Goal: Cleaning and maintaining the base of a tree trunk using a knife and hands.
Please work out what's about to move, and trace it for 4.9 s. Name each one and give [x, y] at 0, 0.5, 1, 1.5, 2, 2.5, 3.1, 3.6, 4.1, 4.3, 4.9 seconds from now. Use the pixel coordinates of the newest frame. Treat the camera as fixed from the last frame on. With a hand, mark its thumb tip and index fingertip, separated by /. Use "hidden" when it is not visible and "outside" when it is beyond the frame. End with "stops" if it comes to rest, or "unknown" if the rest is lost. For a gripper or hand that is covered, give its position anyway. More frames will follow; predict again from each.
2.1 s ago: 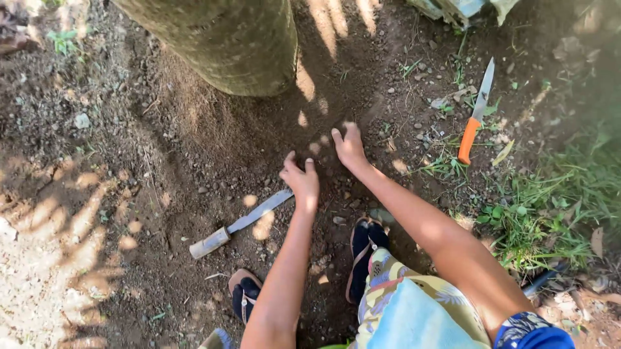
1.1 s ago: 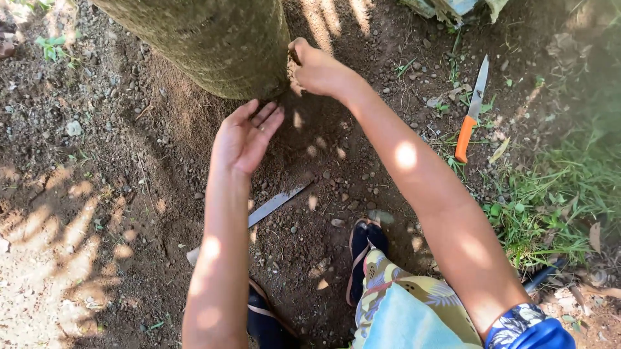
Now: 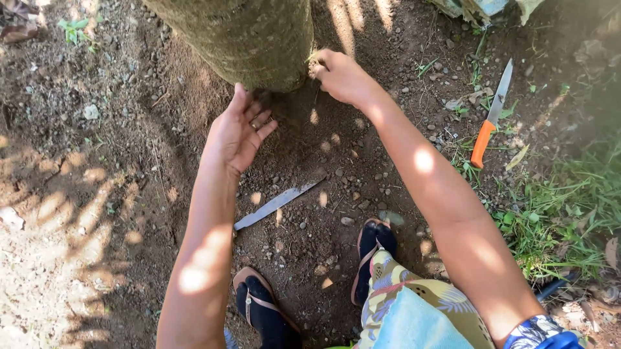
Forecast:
loose brown soil: [309, 70] [317, 144] [330, 136] [319, 158] [319, 158] [326, 162] [328, 115] [289, 101] [323, 149] [323, 149] [331, 162]
left hand: [238, 85]/[250, 94] [224, 162]/[197, 158] [334, 144]/[313, 137] [250, 151]/[248, 145] [273, 182]/[257, 176] [317, 168]/[303, 162] [311, 118]/[313, 107] [266, 99]/[276, 96] [216, 126]/[205, 114] [220, 169]/[204, 165] [324, 175]/[303, 162]
right hand: [314, 65]/[314, 65] [352, 98]/[374, 82] [339, 111]/[354, 109] [354, 84]/[358, 75] [340, 132]/[353, 125] [335, 135]/[348, 135] [331, 88]/[326, 98] [303, 98]/[307, 70] [346, 59]/[350, 50] [364, 76]/[376, 63] [339, 137]/[355, 132]

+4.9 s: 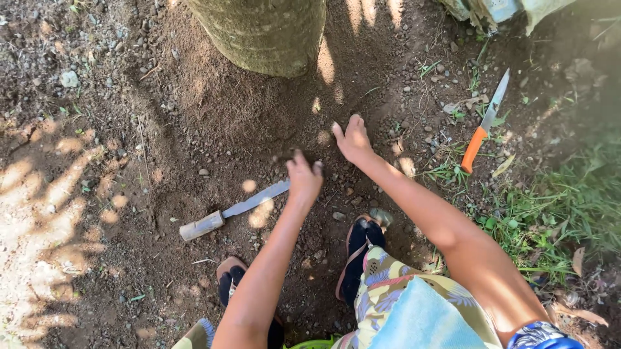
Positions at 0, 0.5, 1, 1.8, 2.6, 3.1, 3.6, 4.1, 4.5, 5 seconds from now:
loose brown soil: [325, 150] [347, 112] [307, 65] [324, 142] [324, 142] [332, 147] [306, 92] [282, 66] [283, 70] [312, 152]
left hand: [317, 163]/[296, 149] [346, 116]/[340, 104] [298, 68]/[303, 63] [205, 126]/[189, 113] [298, 162]/[276, 150] [336, 152]/[318, 140] [310, 105]/[298, 97] [271, 75]/[264, 66] [263, 68]/[250, 54] [285, 173]/[265, 150]
right hand: [334, 126]/[351, 122] [340, 88]/[341, 95] [314, 61]/[312, 39] [377, 70]/[381, 54] [340, 122]/[351, 123] [330, 128]/[337, 128] [303, 92]/[305, 93] [296, 63]/[302, 47] [305, 59]/[308, 45] [330, 178]/[352, 134]

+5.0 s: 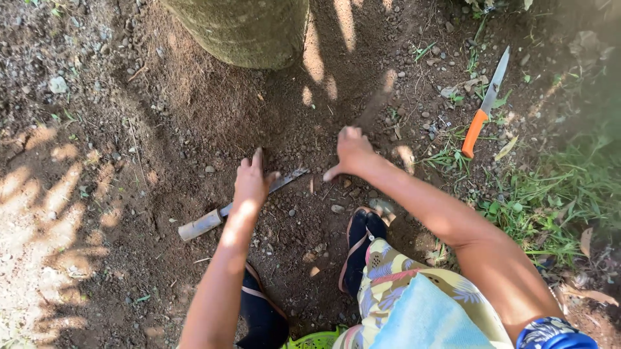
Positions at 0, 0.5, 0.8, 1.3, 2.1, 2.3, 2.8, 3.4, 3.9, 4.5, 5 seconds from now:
loose brown soil: [309, 153] [320, 156] [348, 146] [342, 40] [336, 123] [336, 123] [330, 155] [355, 98] [327, 12] [336, 156] [342, 136]
left hand: [282, 177]/[260, 154] [321, 170]/[290, 148] [353, 162]/[344, 139] [324, 115]/[316, 95] [311, 109]/[301, 92] [307, 154]/[301, 151] [334, 165]/[315, 148] [346, 154]/[339, 127] [331, 177]/[333, 150] [322, 182]/[314, 148] [343, 146]/[334, 130]
right hand: [328, 180]/[349, 132] [326, 169]/[338, 128] [341, 155]/[337, 140] [331, 47]/[335, 37] [366, 38]/[374, 19] [373, 77]/[384, 59] [339, 130]/[351, 119] [359, 78]/[349, 81] [321, 14]/outside [333, 139]/[352, 111] [339, 129]/[342, 131]

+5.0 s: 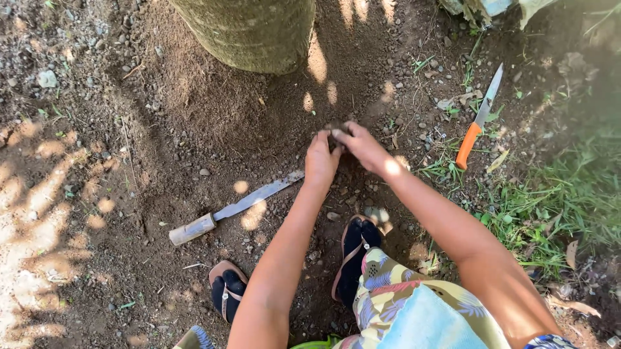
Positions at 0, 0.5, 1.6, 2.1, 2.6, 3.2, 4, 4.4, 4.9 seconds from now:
loose brown soil: [337, 139] [307, 65] [311, 147] [285, 101] [257, 83] [302, 136] [332, 137] [331, 110] [303, 62]
left hand: [337, 148]/[329, 133] [294, 81]/[290, 67] [315, 160]/[275, 143] [279, 117]/[278, 109] [240, 86]/[232, 66] [207, 156]/[195, 136] [335, 153]/[317, 135] [329, 116]/[317, 103] [292, 79]/[293, 74]
right hand: [334, 132]/[337, 134] [325, 46]/[322, 27] [322, 139]/[339, 112] [296, 110]/[299, 91] [274, 84]/[263, 64] [353, 106]/[371, 85] [332, 118]/[343, 119] [328, 93]/[328, 96] [310, 60]/[311, 42]

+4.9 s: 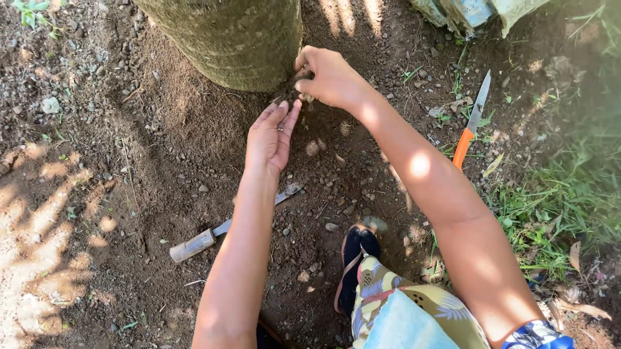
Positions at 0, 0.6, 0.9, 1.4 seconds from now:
loose brown soil: [293, 87] [276, 102] [276, 102] [317, 170]
left hand: [283, 104]/[284, 98] [227, 90]/[237, 85] [229, 154]/[221, 150] [319, 199]/[302, 167]
right hand: [299, 86]/[299, 68] [312, 55]/[316, 39] [336, 111]/[358, 82] [331, 193]/[338, 143]

